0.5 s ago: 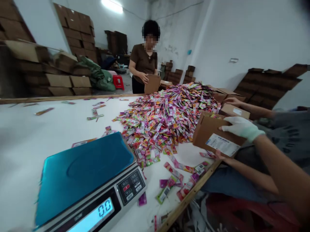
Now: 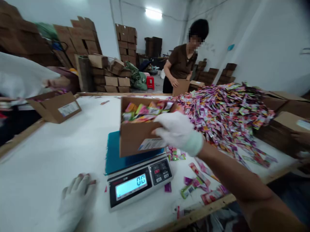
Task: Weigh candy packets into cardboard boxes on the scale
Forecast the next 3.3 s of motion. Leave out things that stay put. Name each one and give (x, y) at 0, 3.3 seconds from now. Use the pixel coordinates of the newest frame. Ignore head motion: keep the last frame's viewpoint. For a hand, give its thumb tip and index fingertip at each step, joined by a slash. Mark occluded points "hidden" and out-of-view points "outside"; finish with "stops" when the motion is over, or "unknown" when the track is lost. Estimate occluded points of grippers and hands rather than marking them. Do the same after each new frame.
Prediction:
cardboard box of candy: (145, 126) (133, 137)
left hand: (90, 182)/(92, 178) outside

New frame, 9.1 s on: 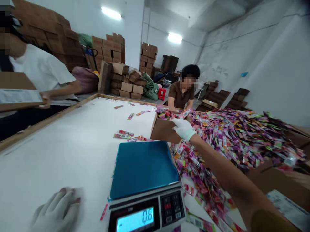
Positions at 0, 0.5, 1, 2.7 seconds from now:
cardboard box of candy: (167, 128) (150, 160) (158, 159) (158, 159)
left hand: (74, 206)/(77, 197) (73, 201)/(73, 194) (78, 201)/(78, 194) (60, 182)/(59, 171)
right hand: (174, 128)/(172, 125) (166, 161)/(158, 153) (181, 137)/(170, 119) (200, 133)/(192, 121)

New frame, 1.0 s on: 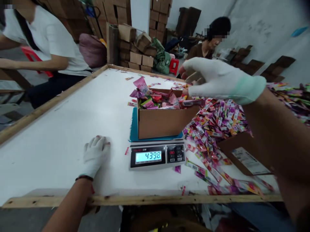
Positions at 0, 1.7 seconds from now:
left hand: (107, 142)/(105, 139) (93, 124)/(89, 118)
right hand: (186, 92)/(178, 74) (207, 94)/(201, 83)

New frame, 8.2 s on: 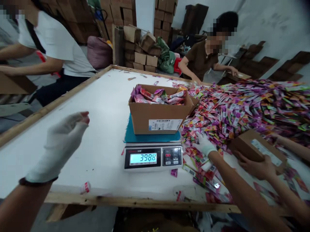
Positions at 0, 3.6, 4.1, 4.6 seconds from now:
cardboard box of candy: (159, 111) hidden (87, 76) (87, 76)
cardboard box of candy: (257, 152) (158, 109) (162, 107) (162, 107)
right hand: (212, 153)/(208, 142) (180, 111)/(176, 97) (194, 145)/(192, 141) (202, 115)/(200, 109)

